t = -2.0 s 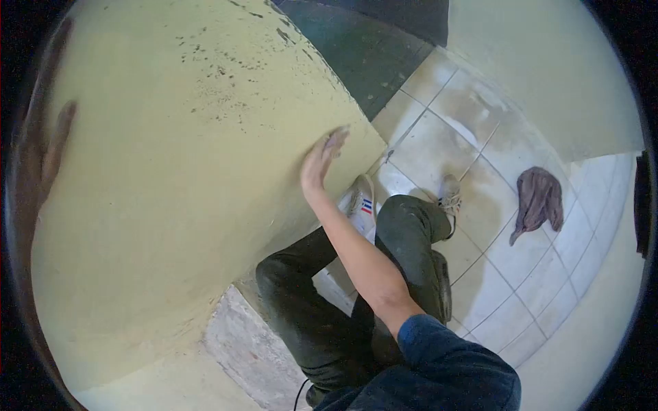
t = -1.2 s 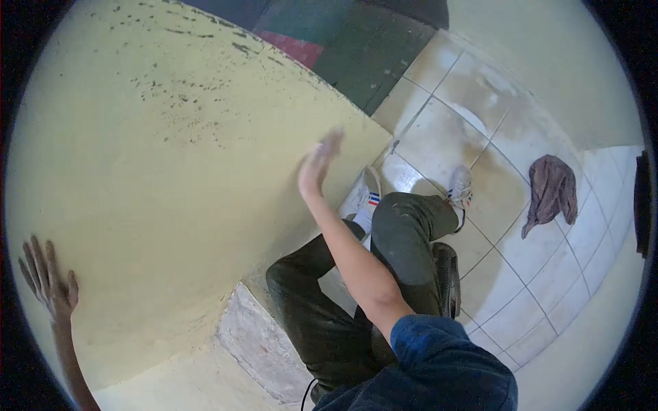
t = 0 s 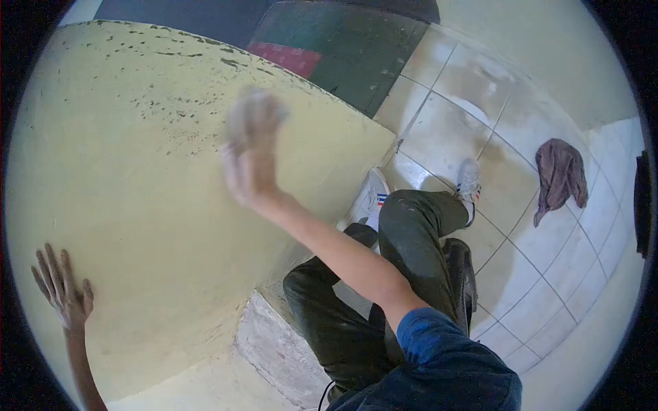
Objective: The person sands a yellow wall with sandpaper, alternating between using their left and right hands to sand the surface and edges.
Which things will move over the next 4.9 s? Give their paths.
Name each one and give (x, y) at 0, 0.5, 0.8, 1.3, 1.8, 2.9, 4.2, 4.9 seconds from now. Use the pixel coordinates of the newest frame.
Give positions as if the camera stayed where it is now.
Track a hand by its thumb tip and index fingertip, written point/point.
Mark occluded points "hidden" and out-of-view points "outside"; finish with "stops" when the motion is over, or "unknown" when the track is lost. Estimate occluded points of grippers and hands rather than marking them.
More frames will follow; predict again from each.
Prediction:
folded gray sandpaper: (257, 113) (281, 96) (352, 114) (328, 115) (327, 136) (339, 115) (334, 103) (324, 93)
left hand: (77, 274)/(61, 247) (88, 254)/(73, 222) unknown
right hand: (226, 145)/(242, 100) (265, 115)/(285, 81) (335, 102)/(353, 89) (310, 113)/(333, 101) (302, 136)/(332, 123) (314, 120)/(338, 102) (307, 111)/(333, 92) (299, 111)/(312, 82)

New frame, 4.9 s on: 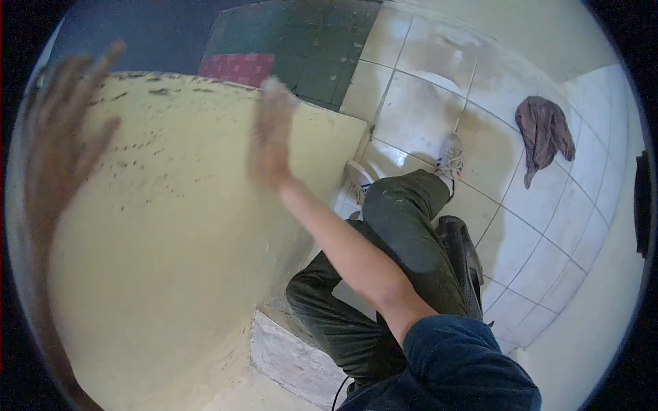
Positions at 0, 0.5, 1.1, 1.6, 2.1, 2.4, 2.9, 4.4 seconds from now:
folded gray sandpaper: (276, 98) (235, 85) (260, 90) (310, 109) (305, 110) (283, 103) (324, 112) (280, 89)
left hand: (90, 108)/(110, 58) (85, 119)/(91, 71) (87, 116)/(93, 65) (80, 119)/(90, 69) (78, 116)/(86, 66) (91, 113)/(93, 71) (82, 122)/(89, 71) (88, 110)/(85, 63)
right hand: (252, 125)/(260, 89) (231, 115)/(241, 76) (239, 121)/(247, 82) (284, 117)/(302, 95) (281, 114)/(301, 95) (265, 121)/(280, 92) (315, 104)/(326, 93) (255, 100)/(273, 73)

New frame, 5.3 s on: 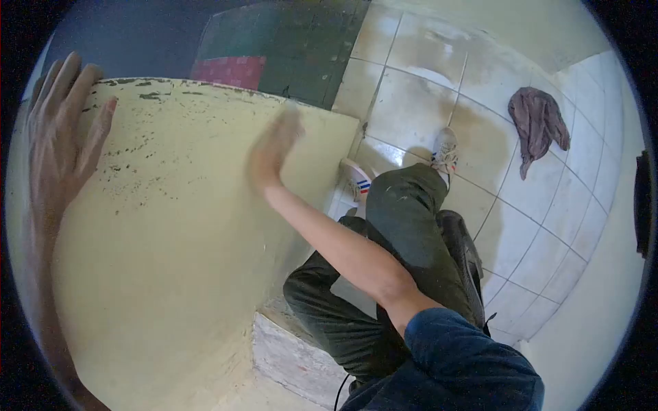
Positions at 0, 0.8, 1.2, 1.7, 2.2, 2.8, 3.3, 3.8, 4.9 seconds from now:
folded gray sandpaper: (289, 120) (294, 138) (259, 176) (272, 133) (303, 157) (311, 138) (326, 116) (310, 134) (220, 174)
left hand: (82, 109)/(79, 71) (81, 104)/(81, 68) (81, 101)/(77, 68) (86, 100)/(80, 63) (88, 102)/(83, 66) (93, 95)/(90, 60) (86, 105)/(82, 71) (80, 104)/(78, 67) (57, 293)/(31, 275)
right hand: (267, 126)/(289, 110) (262, 148)/(281, 124) (244, 194)/(249, 167) (252, 151)/(265, 120) (274, 167)/(290, 144) (298, 139)/(313, 126) (313, 110)/(325, 98) (292, 136)/(310, 122) (203, 197)/(218, 165)

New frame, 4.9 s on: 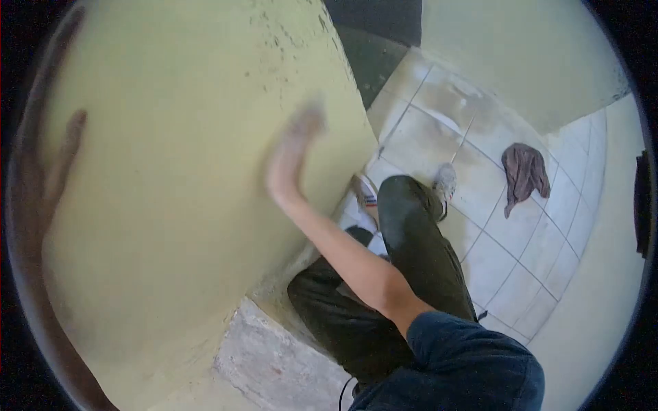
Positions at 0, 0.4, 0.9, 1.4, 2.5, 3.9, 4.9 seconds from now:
folded gray sandpaper: (311, 116) (341, 144) (337, 112) (359, 69) (351, 117) (287, 77) (272, 82)
right hand: (285, 129)/(309, 109) (319, 131)/(337, 117) (323, 108)/(340, 96) (337, 81)/(354, 58) (328, 131)/(346, 111) (274, 104)/(300, 61) (267, 98)/(267, 53)

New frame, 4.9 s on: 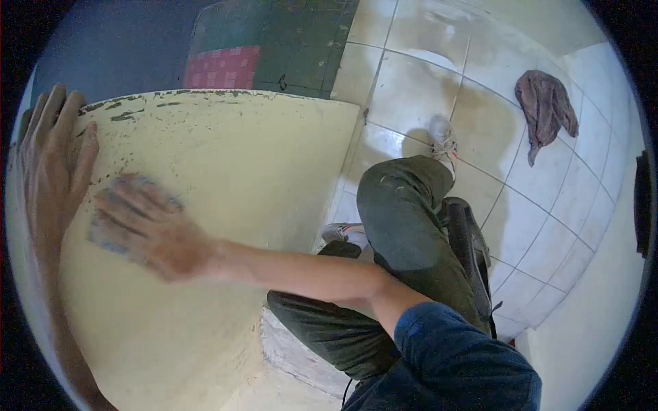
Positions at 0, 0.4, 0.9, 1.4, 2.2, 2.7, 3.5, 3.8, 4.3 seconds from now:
folded gray sandpaper: (134, 216) (208, 125) (167, 112) (158, 110) (266, 111) (250, 92) (295, 116) (151, 159) (204, 160)
left hand: (69, 128)/(63, 96) (64, 119)/(61, 100) (66, 119)/(67, 101) (51, 209)/(44, 154) (41, 228)/(26, 166) (46, 224)/(27, 163) (49, 224)/(31, 163) (49, 220)/(37, 159) (47, 220)/(38, 162)
right hand: (142, 229)/(109, 202) (188, 152)/(196, 108) (161, 140)/(160, 94) (145, 157)/(139, 108) (245, 130)/(267, 100) (224, 119)/(243, 86) (273, 120)/(290, 98) (157, 185)/(136, 147) (196, 185)/(192, 154)

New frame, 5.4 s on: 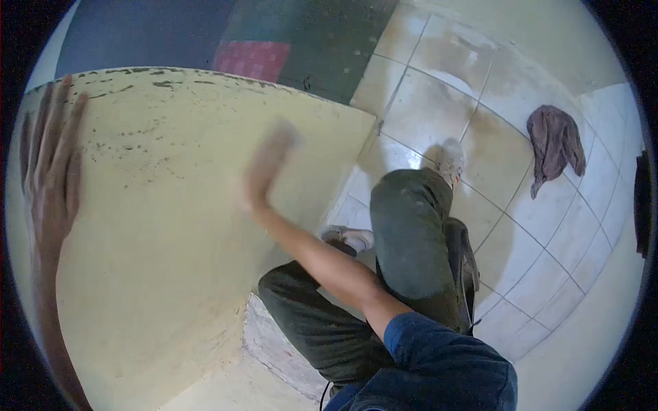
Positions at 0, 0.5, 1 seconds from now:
folded gray sandpaper: (282, 141) (245, 68) (169, 101)
left hand: (68, 146)/(78, 99) (67, 141)/(80, 94) (62, 150)/(65, 95)
right hand: (255, 152)/(273, 132) (254, 104)/(273, 74) (164, 137)/(153, 88)

